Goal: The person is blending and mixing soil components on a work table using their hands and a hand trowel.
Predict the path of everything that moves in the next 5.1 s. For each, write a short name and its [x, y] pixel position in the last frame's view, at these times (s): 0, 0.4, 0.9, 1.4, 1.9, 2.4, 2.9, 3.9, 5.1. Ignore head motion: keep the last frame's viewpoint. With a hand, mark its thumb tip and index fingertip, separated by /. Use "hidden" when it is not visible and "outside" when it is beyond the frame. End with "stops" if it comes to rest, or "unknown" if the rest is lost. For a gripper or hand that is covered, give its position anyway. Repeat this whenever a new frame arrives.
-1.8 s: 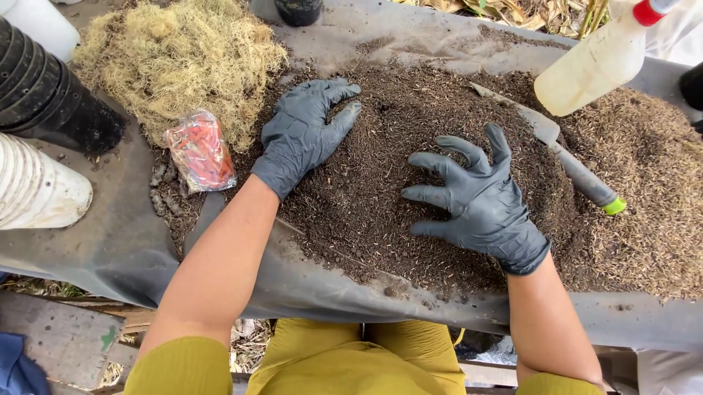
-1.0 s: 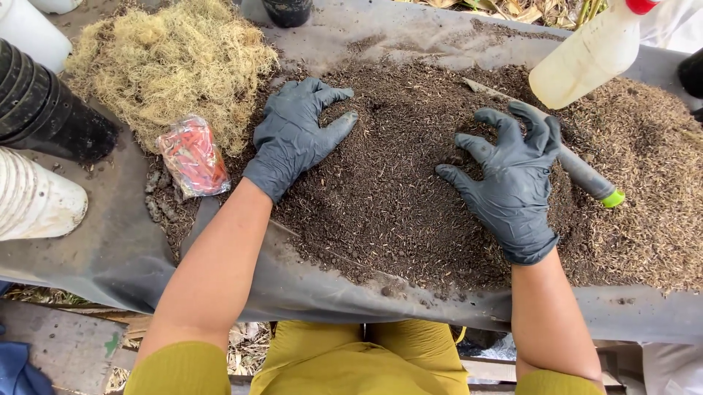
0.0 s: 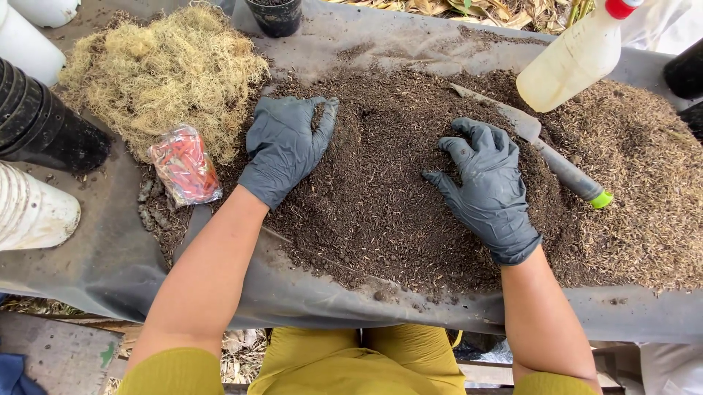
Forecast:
left hand: [335, 112]/[321, 116] [343, 125]/[327, 132] [334, 125]/[323, 127] [339, 128]/[329, 124] [342, 130]/[327, 136] [350, 137]/[332, 144] [365, 159]/[361, 101] [373, 154]/[365, 97] [372, 158]/[377, 105]
right hand: [427, 174]/[441, 146] [426, 173]/[440, 145] [429, 171]/[441, 144] [429, 172]/[441, 145] [429, 170]/[440, 143] [430, 171]/[440, 144] [434, 172]/[444, 144] [427, 155]/[436, 118] [413, 180]/[416, 141]

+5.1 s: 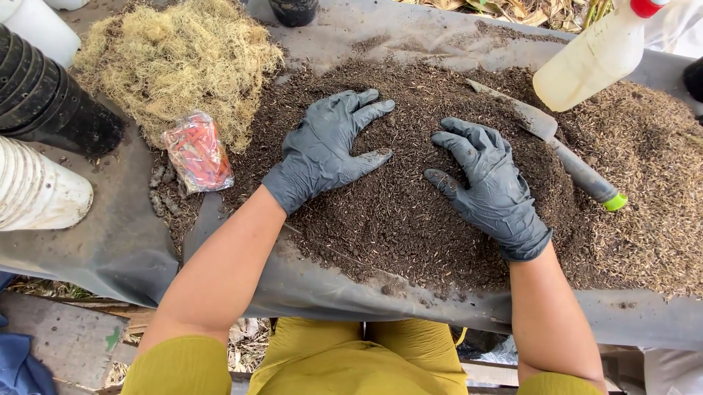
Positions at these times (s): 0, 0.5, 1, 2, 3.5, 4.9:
metal hand trowel with green-tipped grey handle: [547, 134] [547, 134] [547, 134] [547, 134] [547, 132] [526, 75]
left hand: [385, 152]/[393, 98] [370, 153]/[366, 127] [370, 149]/[366, 124] [373, 147]/[368, 124] [352, 114]/[365, 112] [350, 103]/[341, 45]
right hand: [426, 176]/[431, 137] [427, 169]/[435, 139] [426, 169]/[435, 141] [427, 171]/[437, 141] [560, 153]/[579, 144] [520, 77]/[531, 102]

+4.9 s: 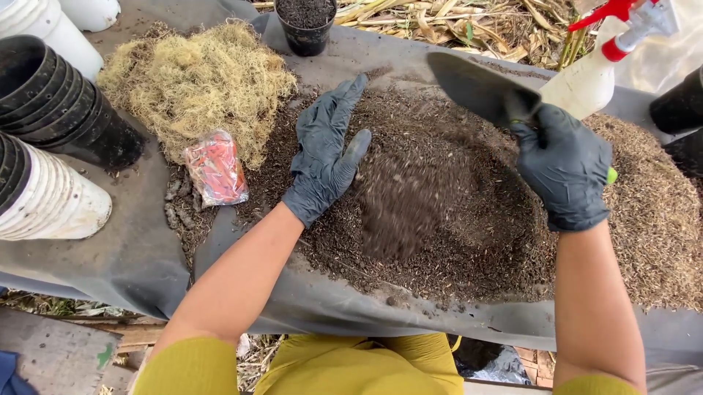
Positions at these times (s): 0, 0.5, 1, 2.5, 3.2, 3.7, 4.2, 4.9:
metal hand trowel with green-tipped grey handle: [518, 108] [530, 140] [455, 90] [517, 155] [522, 152] [516, 150] [540, 144] [521, 115]
left hand: [367, 127]/[361, 78] [368, 125]/[365, 80] [371, 136]/[367, 92] [377, 134]/[384, 118] [387, 139]/[369, 144] [388, 148]/[385, 124] [396, 167]/[400, 128] [372, 156]/[386, 121]
right hand: [513, 109]/[522, 130] [521, 144]/[525, 157] [460, 102]/[467, 104] [513, 161]/[525, 155] [512, 158]/[516, 160] [514, 154]/[523, 174] [537, 143]/[545, 170] [520, 110]/[527, 128]

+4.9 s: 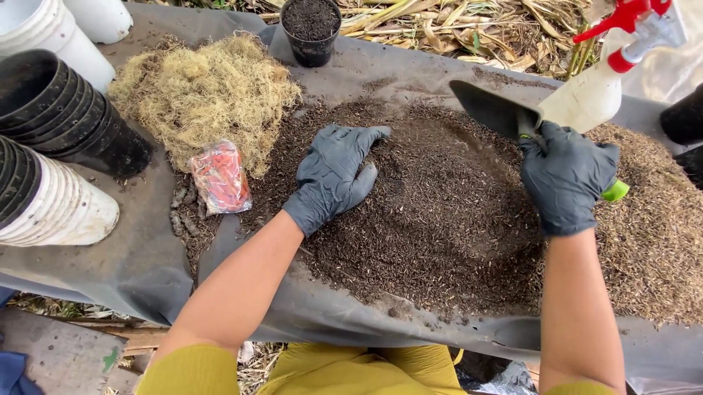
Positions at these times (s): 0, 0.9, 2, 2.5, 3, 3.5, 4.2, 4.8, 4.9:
metal hand trowel with green-tipped grey handle: [525, 126] [514, 136] [506, 146] [507, 134] [483, 152] [504, 139] [491, 153] [528, 142] [508, 148]
left hand: [373, 166]/[388, 131] [364, 130]/[366, 92] [379, 157]/[364, 150] [352, 132]/[362, 118] [363, 128]/[365, 106] [369, 145]/[371, 124] [367, 137]/[353, 154] [369, 141]/[350, 160] [369, 142]/[350, 160]
right hand: [524, 121]/[532, 139] [507, 145]/[514, 139] [507, 151]/[515, 142] [506, 145]/[510, 149] [485, 159]/[484, 154] [501, 144]/[506, 150] [488, 162]/[493, 153] [536, 152]/[537, 143] [515, 148]/[519, 147]

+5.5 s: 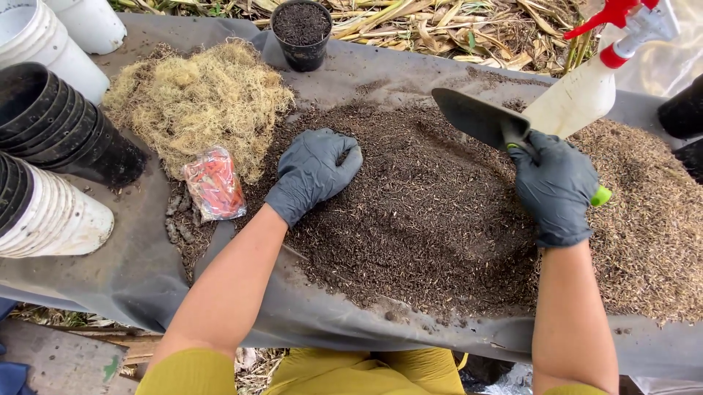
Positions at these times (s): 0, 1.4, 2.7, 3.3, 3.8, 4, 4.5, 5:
metal hand trowel with green-tipped grey handle: [512, 132] [567, 188] [526, 151] stops
left hand: [358, 149]/[344, 167] [354, 136]/[357, 117] [363, 145]/[360, 121] [363, 144]/[336, 168] [394, 205]/[398, 144] [408, 232]/[420, 134] [411, 190]/[416, 123] [373, 155]/[384, 119]
right hand: [508, 129]/[517, 151] [565, 191]/[576, 184] [524, 160]/[532, 149] [531, 162]/[532, 149] [435, 239]/[453, 153] [428, 232]/[429, 156] [425, 179]/[425, 133] [453, 160]/[464, 139]

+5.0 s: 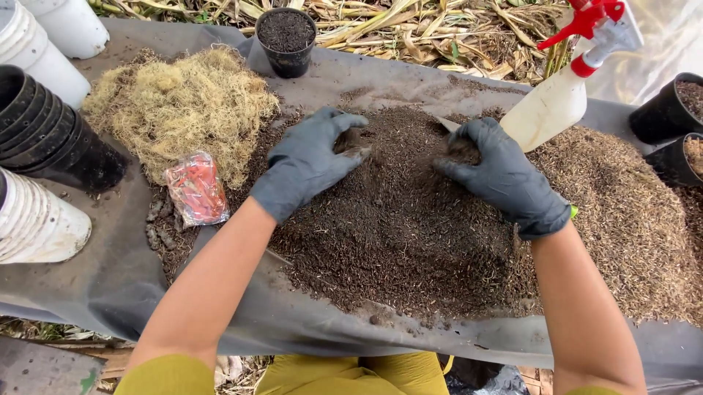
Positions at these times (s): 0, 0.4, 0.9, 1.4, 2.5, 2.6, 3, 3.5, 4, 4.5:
metal hand trowel with green-tipped grey handle: [453, 126] [453, 126] [453, 126] [453, 126] [453, 126] [453, 126] [504, 156] [500, 150] [491, 145] [456, 98]
left hand: [356, 158]/[367, 122] [315, 135]/[316, 103] [322, 145]/[320, 116] [313, 140]/[332, 128] [335, 181]/[342, 148] [332, 175]/[335, 145] [330, 148]/[329, 135] [327, 144]/[325, 121] stops
right hand: [434, 162]/[444, 143] [412, 223]/[404, 179] [350, 284]/[321, 273] [386, 189]/[376, 167] [428, 214]/[418, 181] [429, 189]/[427, 168] [507, 173]/[518, 152] [508, 171]/[516, 159] [485, 157]/[498, 153] [449, 97]/[466, 128]

